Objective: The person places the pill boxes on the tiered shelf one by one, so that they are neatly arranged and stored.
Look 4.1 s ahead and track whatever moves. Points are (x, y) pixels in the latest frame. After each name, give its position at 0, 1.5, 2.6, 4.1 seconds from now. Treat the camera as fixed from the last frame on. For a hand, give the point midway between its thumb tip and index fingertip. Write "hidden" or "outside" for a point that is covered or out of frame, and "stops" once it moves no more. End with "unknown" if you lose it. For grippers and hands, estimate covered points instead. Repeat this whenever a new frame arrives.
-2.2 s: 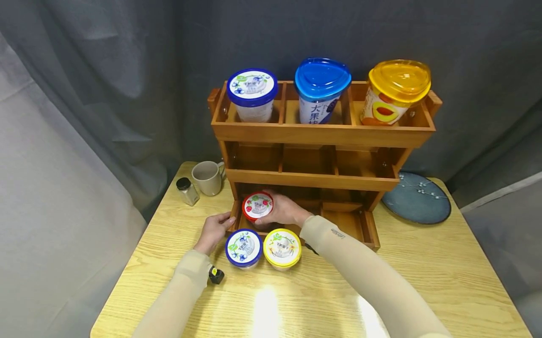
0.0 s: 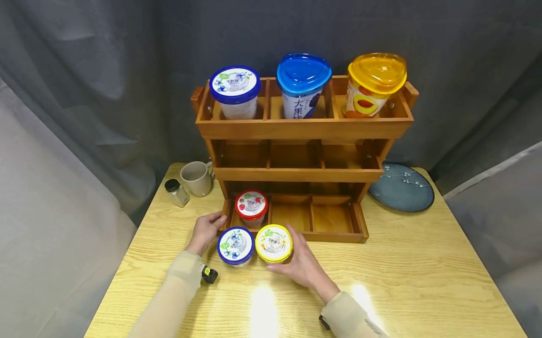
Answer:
small tub with yellow lid: (274, 245) (301, 242) (298, 203) (293, 210)
right hand: (286, 242) (311, 239) (308, 200) (303, 208)

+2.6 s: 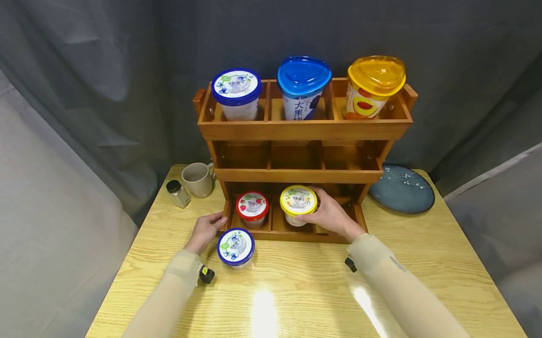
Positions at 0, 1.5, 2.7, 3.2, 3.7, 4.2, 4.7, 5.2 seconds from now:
right hand: (309, 201) (304, 209) (316, 203) (308, 217) (280, 244) (256, 244) (248, 242) (247, 247)

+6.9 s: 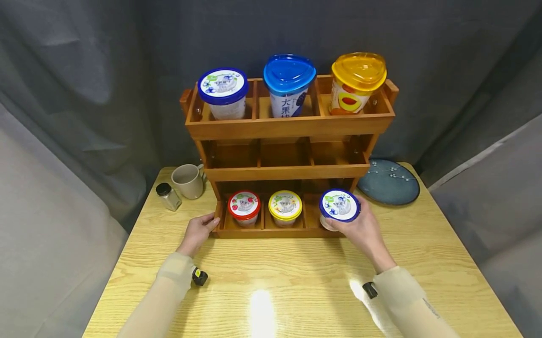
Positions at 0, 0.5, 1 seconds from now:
small tub with blue lid: (339, 208) (331, 204) (328, 204)
right hand: (348, 207) (341, 202) (337, 201)

